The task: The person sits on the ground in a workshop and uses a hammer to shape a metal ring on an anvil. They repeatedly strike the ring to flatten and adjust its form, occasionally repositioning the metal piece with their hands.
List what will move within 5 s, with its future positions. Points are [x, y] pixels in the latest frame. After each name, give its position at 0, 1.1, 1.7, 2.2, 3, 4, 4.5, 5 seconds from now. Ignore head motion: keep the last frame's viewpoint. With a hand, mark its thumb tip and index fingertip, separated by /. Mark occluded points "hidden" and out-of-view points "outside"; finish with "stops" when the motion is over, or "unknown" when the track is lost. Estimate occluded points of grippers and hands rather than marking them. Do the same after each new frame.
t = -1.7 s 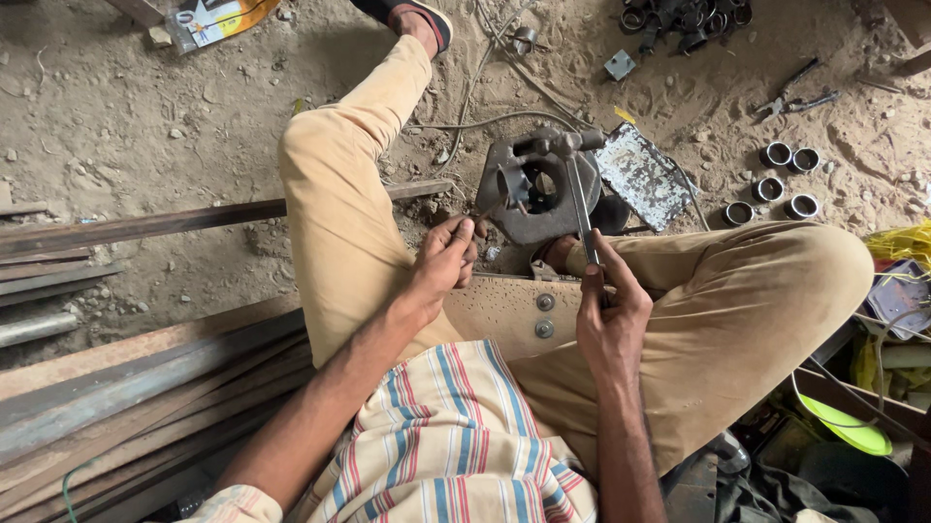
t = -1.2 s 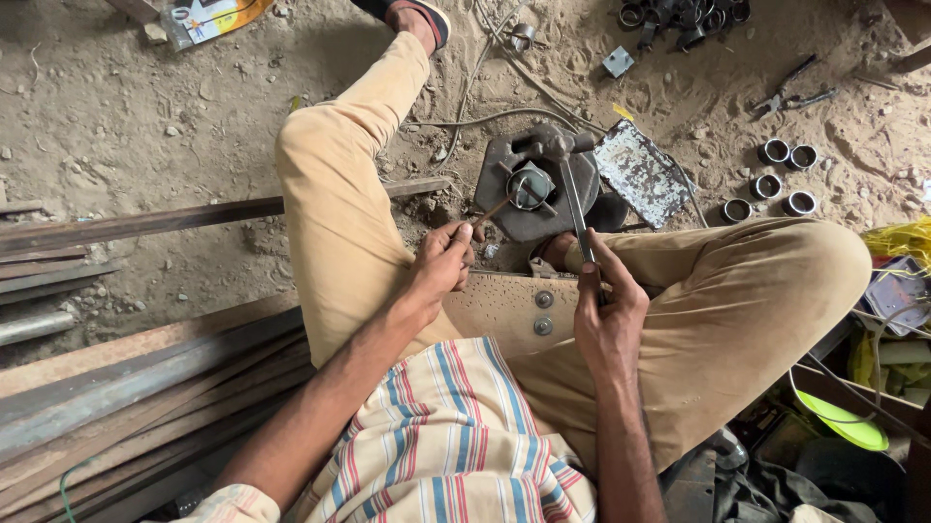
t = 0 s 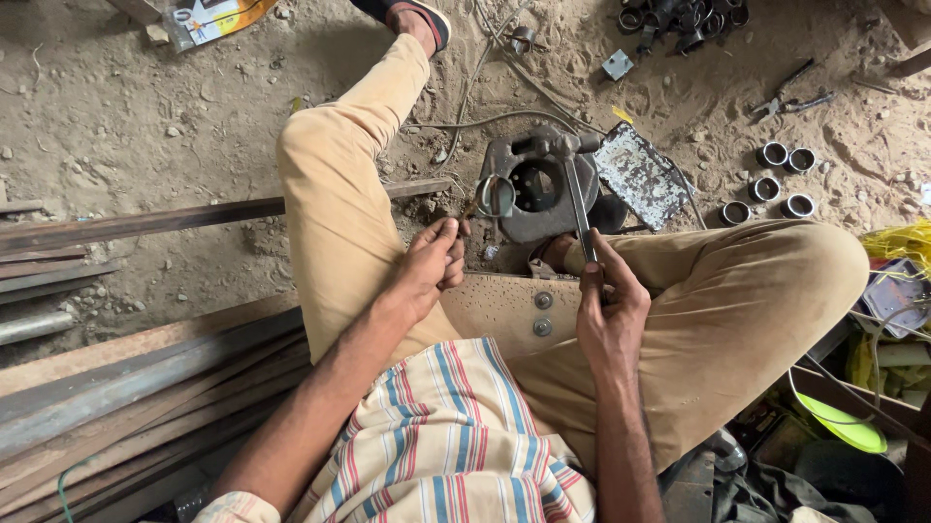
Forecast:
metal ball-peen hammer: [576, 200] [574, 201] [598, 196] [592, 195] [532, 205] [567, 203] [553, 207] [555, 201]
metal ring with square plate: [498, 196] [506, 186] [532, 183] [505, 179] stops
thin rusty metal rod: [470, 212] [478, 200] [515, 184] [482, 186] [472, 182] [467, 191] [458, 191] [452, 187]
left hand: [453, 220]/[467, 235] [460, 210]/[469, 232] [491, 193]/[497, 217] [463, 193]/[477, 215] [448, 194]/[457, 221] [443, 203]/[451, 226] [437, 207]/[448, 226] [436, 203]/[444, 220]
right hand: [592, 264]/[594, 231] [588, 265]/[592, 231] [604, 261]/[609, 229] [601, 260]/[607, 227] [549, 278]/[548, 235] [577, 272]/[580, 232] [560, 278]/[566, 236] [565, 274]/[567, 233]

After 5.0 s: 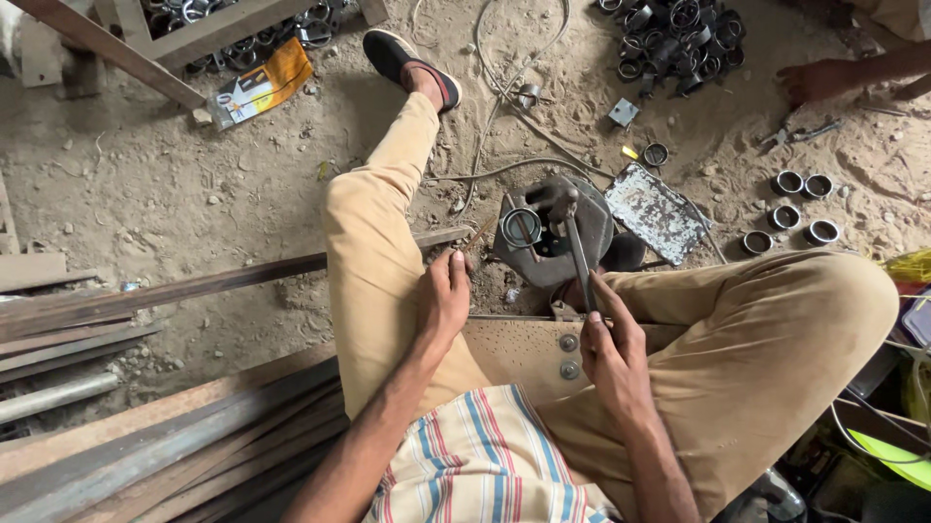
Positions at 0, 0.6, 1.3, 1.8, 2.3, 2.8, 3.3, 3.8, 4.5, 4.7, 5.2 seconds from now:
metal ball-peen hammer: [576, 247] [569, 269] [560, 251] [556, 255] [576, 261] [563, 258] [556, 265] [553, 264] [547, 251] [558, 250] [584, 250]
metal ring with square plate: [521, 227] [521, 227] [521, 227] [521, 227] [525, 227] [520, 232] [513, 236] [509, 241] [512, 238] stops
thin rusty metal rod: [474, 238] [479, 249] [479, 243] [481, 248] [484, 253] [486, 258] [482, 267] [484, 266] [494, 247] [494, 246] [505, 236]
left hand: [459, 254]/[468, 270] [466, 263]/[469, 281] [461, 258]/[467, 275] [464, 257]/[468, 269] [472, 261]/[475, 275] [480, 262]/[479, 278] [472, 270]/[471, 289] [469, 277]/[466, 295] [480, 265]/[475, 277] [480, 262]/[474, 273] [483, 252]/[480, 263]
right hand: [592, 317]/[590, 277] [590, 336]/[586, 297] [582, 325]/[579, 283] [583, 324]/[580, 283] [593, 321]/[589, 281] [587, 321]/[578, 286] [581, 323]/[570, 287] [575, 319]/[563, 284] [576, 313]/[567, 272] [581, 311]/[574, 269] [598, 309]/[595, 269]

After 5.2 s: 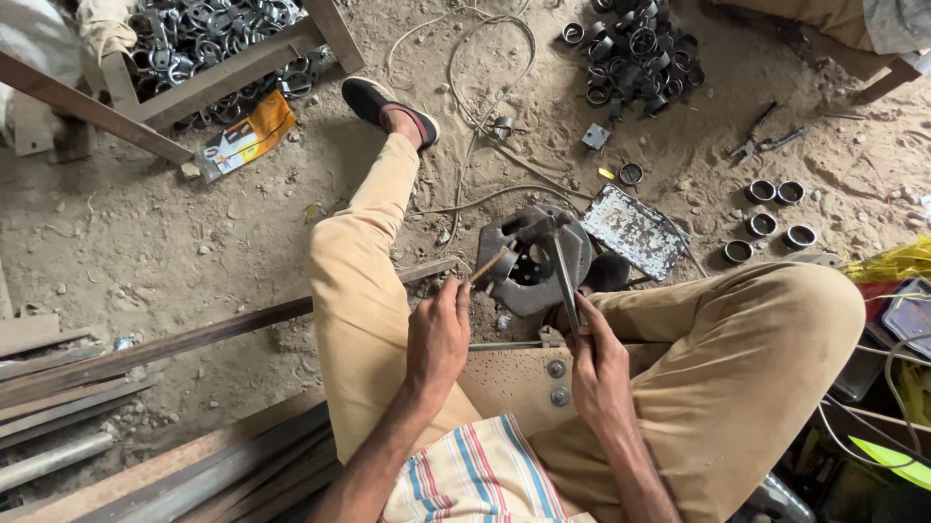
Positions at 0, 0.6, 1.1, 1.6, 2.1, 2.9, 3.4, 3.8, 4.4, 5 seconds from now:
metal ball-peen hammer: [563, 276] [549, 283] [516, 292] [525, 287] [551, 295] [547, 289] [555, 305] stops
metal ring with square plate: [500, 263] [496, 260] [481, 260] stops
thin rusty metal rod: [486, 267] [462, 256] [444, 266] [448, 275] [451, 275] [450, 261] [423, 255] stops
left hand: [466, 285]/[464, 295] [449, 274]/[444, 278] [430, 277]/[431, 283] [435, 285]/[434, 298] [436, 285]/[434, 304] [433, 283]/[429, 277] [408, 275]/[410, 279] [411, 270]/[413, 272] [412, 268]/[413, 272] [404, 268]/[415, 281]
right hand: [583, 333]/[577, 293] [575, 349]/[572, 304] [555, 357]/[547, 305] [564, 352]/[554, 305] [576, 344]/[577, 306] [580, 338]/[591, 286] outside/[433, 425] [395, 522]/[389, 436] [407, 508]/[400, 454] [485, 394]/[476, 366]

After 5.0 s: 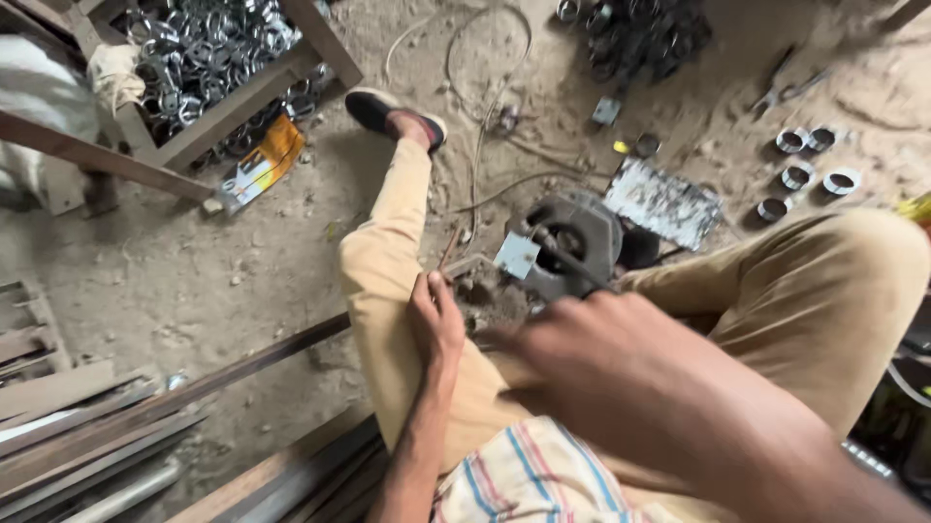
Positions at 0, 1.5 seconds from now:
metal ball-peen hammer: [582, 270] [543, 274]
thin rusty metal rod: [448, 250] [473, 265]
left hand: [436, 272]/[448, 283] [469, 288]/[464, 284]
right hand: [544, 390]/[528, 362] [583, 324]/[559, 279]

